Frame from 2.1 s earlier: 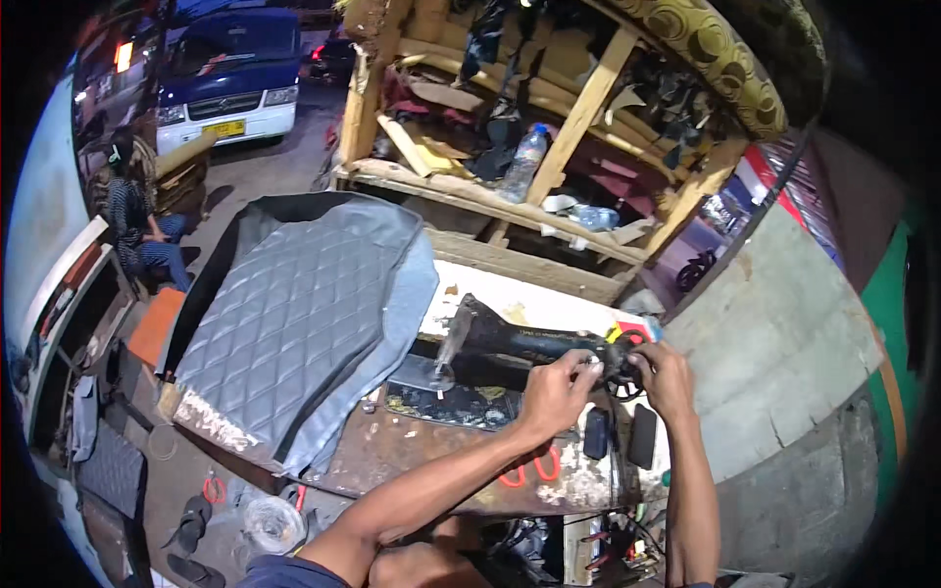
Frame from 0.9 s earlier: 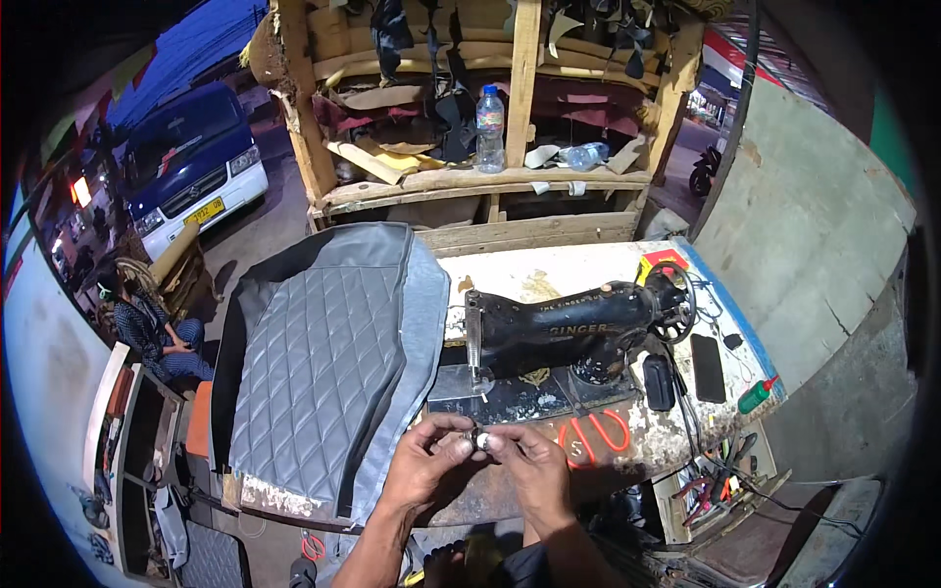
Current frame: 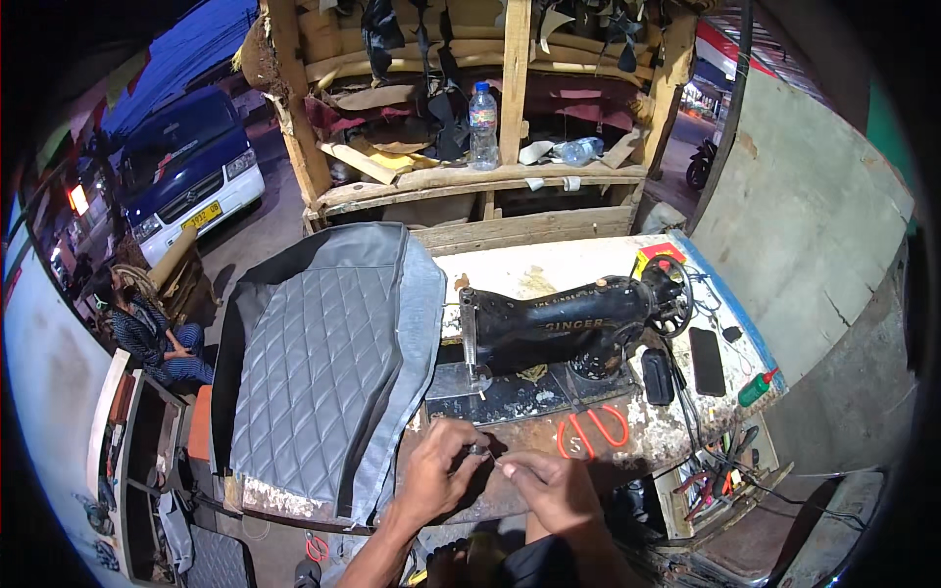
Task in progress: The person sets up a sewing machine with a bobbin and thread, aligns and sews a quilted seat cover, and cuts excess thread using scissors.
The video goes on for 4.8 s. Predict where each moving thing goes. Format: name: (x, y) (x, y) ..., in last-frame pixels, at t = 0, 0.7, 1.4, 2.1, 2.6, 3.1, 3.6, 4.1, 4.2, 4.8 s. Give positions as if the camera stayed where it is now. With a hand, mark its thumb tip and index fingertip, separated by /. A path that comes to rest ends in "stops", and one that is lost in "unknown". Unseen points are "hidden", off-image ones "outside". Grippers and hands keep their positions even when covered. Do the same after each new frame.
orange-handled scissors: (587, 420) (587, 420) (587, 420) (495, 521) (591, 430) (604, 421) stops
metal bobbin case: (478, 448) (460, 437) (289, 461) (438, 462) hidden hidden hidden hidden hidden hidden
left hand: (483, 457)/(480, 439) (474, 447)/(471, 429) (291, 459)/(265, 430) (430, 459)/(431, 450) (485, 586)/(513, 575) (472, 547)/(468, 535) (464, 543)/(460, 534) (460, 529)/(459, 521) (459, 528)/(457, 520) (452, 527)/(454, 519)
right hand: (507, 469)/(505, 460) (547, 495)/(541, 489) (593, 445)/(604, 424) (480, 552)/(501, 493) (591, 450)/(602, 429) (609, 437)/(611, 425) (612, 446)/(614, 432) (609, 446)/(610, 432) (608, 446)/(610, 431) (644, 528)/(628, 516)

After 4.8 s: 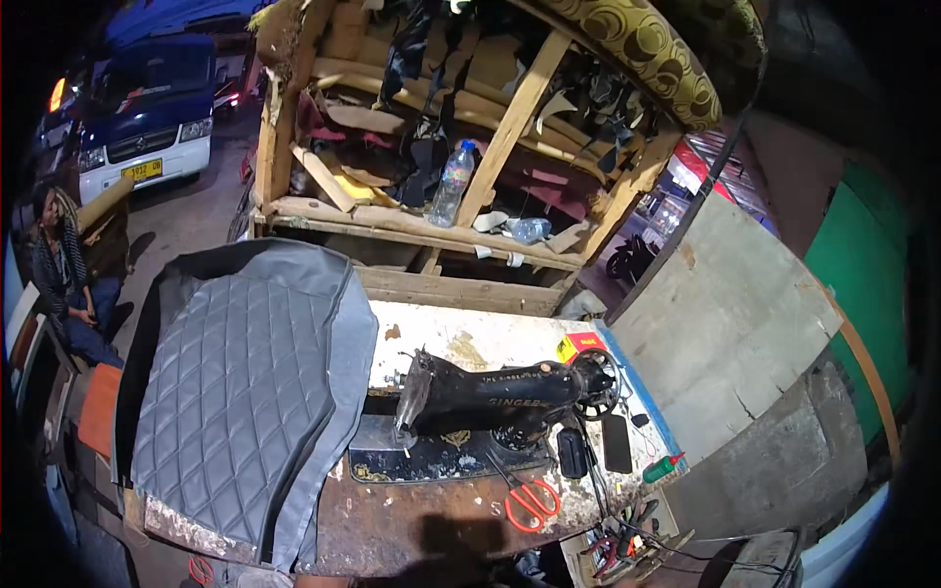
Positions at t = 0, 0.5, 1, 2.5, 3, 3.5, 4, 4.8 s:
white sewing thread: hidden hidden (579, 382) (563, 414) (565, 406) (563, 406) hidden hidden
left hand: (352, 573)/(352, 565) outside (548, 319)/(539, 316) (362, 393)/(355, 388) (372, 445)/(369, 447) (357, 264)/(360, 257) outside (413, 529)/(412, 520)
right hand: (589, 579)/(572, 570) (574, 536)/(572, 518) (605, 434)/(600, 429) (566, 463)/(566, 452) (568, 463)/(567, 451) (565, 465)/(562, 455) (417, 503)/(390, 498) (526, 510)/(532, 481)

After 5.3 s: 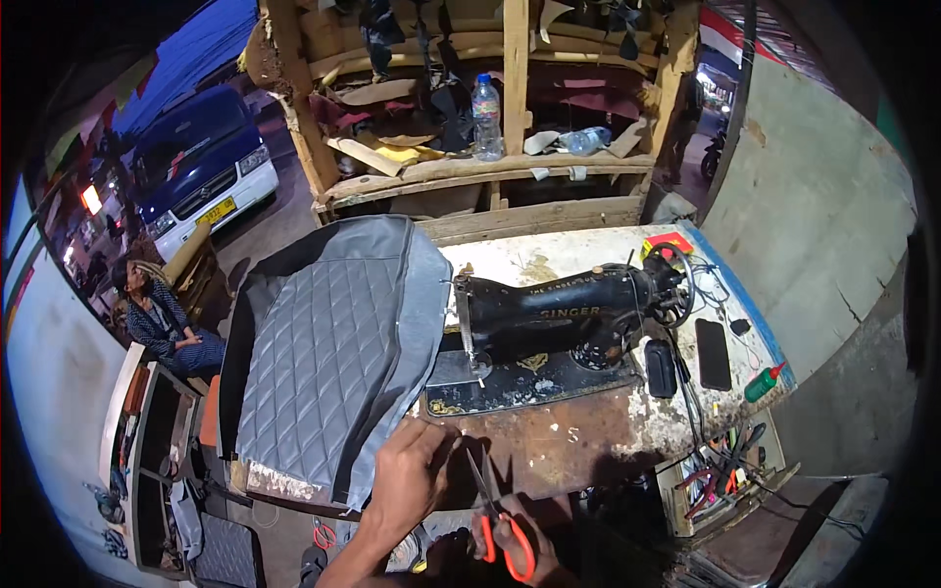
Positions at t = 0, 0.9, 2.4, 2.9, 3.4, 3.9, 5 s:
orange-handled scissors: (493, 517) (604, 394) stops
white sewing thread: (462, 440) (445, 271) (449, 283) (330, 264) (392, 301) (437, 326) (471, 428)
left hand: (449, 447)/(449, 437) (438, 276)/(435, 268) (441, 294)/(443, 280) (326, 264)/(332, 261) (428, 304)/(419, 285) (430, 310)/(424, 315) (500, 544)/(501, 518)
right hand: (511, 524)/(501, 530) (536, 443)/(551, 421) (540, 447)/(551, 431) (547, 444)/(555, 424) (540, 446)/(547, 429) (542, 447)/(548, 433) (507, 542)/(512, 539)

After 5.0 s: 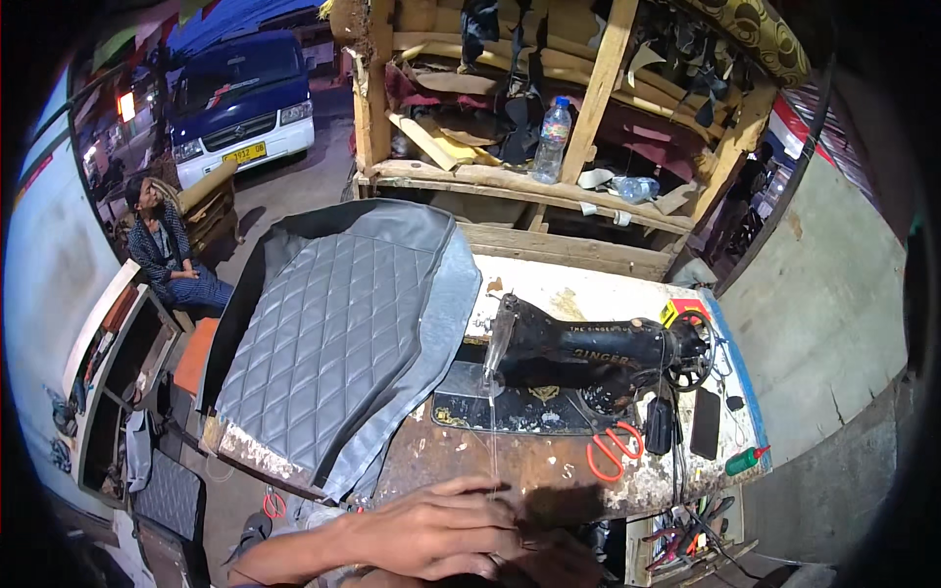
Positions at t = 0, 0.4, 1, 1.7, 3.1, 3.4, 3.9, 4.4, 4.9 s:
white sewing thread: (494, 448) (485, 414) (477, 381) (279, 315) (313, 339) (374, 348) (492, 375) (482, 371) (483, 371)
left hand: (499, 566)/(504, 542) (422, 571)/(421, 557) (473, 382)/(467, 375) (273, 312)/(277, 319) (195, 305)/(199, 313) (274, 318)/(279, 320) (489, 376)/(486, 376) (479, 370)/(477, 370) (480, 372)/(478, 372)
right hand: (495, 563)/(502, 562) (478, 425)/(491, 398) (496, 476)/(495, 468) (498, 484)/(499, 472) (488, 469)/(489, 457) (495, 475)/(495, 465) stops

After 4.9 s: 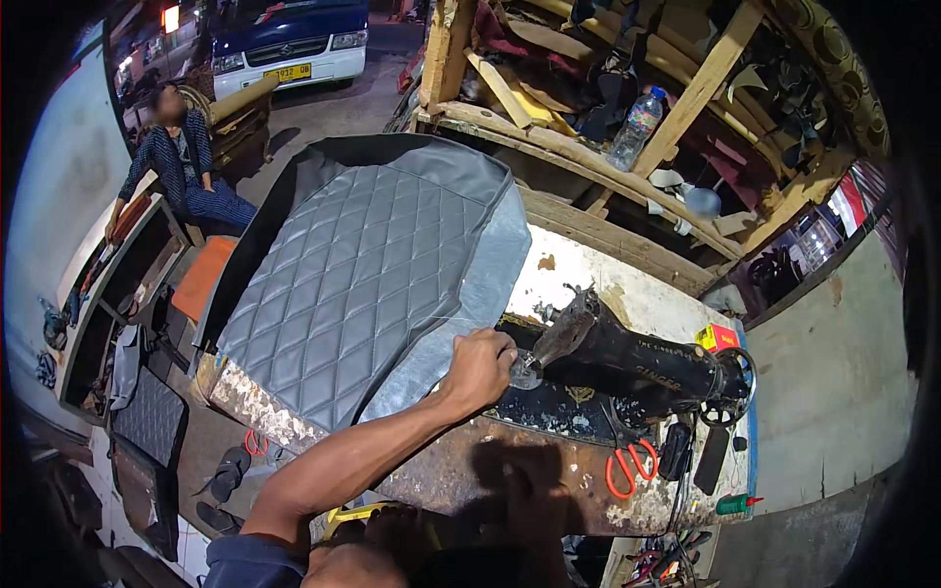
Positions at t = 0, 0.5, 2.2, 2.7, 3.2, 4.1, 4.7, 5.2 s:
gray quilted seat cover: (370, 282) (370, 282) (370, 282) (370, 282) (370, 282) (370, 282) (384, 280) (421, 292)
white sewing thread: (515, 354) (514, 354) (535, 381) (534, 395) (520, 393) (527, 408) hidden hidden
left hand: (511, 354)/(509, 353) (510, 354)/(508, 353) (509, 412)/(532, 398) (507, 420)/(528, 409) (494, 419)/(516, 408) (515, 488)/(528, 475) (464, 389)/(478, 362) (472, 371)/(490, 355)
right hand: (510, 470)/(509, 458) (510, 472)/(509, 460) (510, 524)/(506, 521) (740, 337)/(746, 348) (753, 378)/(749, 393) (528, 403)/(528, 399) (597, 390)/(608, 378) (560, 433)/(567, 416)

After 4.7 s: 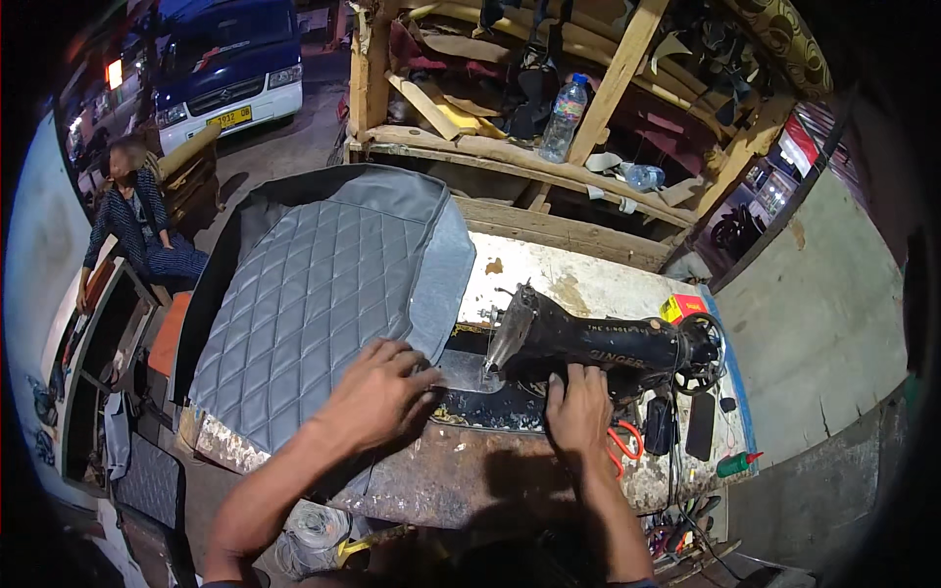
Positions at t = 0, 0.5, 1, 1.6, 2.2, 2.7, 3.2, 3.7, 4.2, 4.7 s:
gray quilted seat cover: (324, 312) (360, 317) (374, 315) (372, 315) (379, 314) (380, 313) (382, 313) (403, 290) (410, 295) (405, 283)
left hand: (424, 403)/(434, 375) (430, 385)/(445, 366) (456, 404)/(470, 386) (463, 391)/(455, 366) (431, 405)/(466, 396) (431, 425)/(473, 409) (450, 423)/(476, 399) (439, 423)/(473, 391) (431, 441)/(477, 403) (420, 421)/(470, 397)
right hand: (561, 380)/(570, 367) (532, 429)/(535, 412) (532, 430)/(532, 416) (523, 322)/(510, 314) (511, 410)/(521, 392) (497, 426)/(495, 411) stops

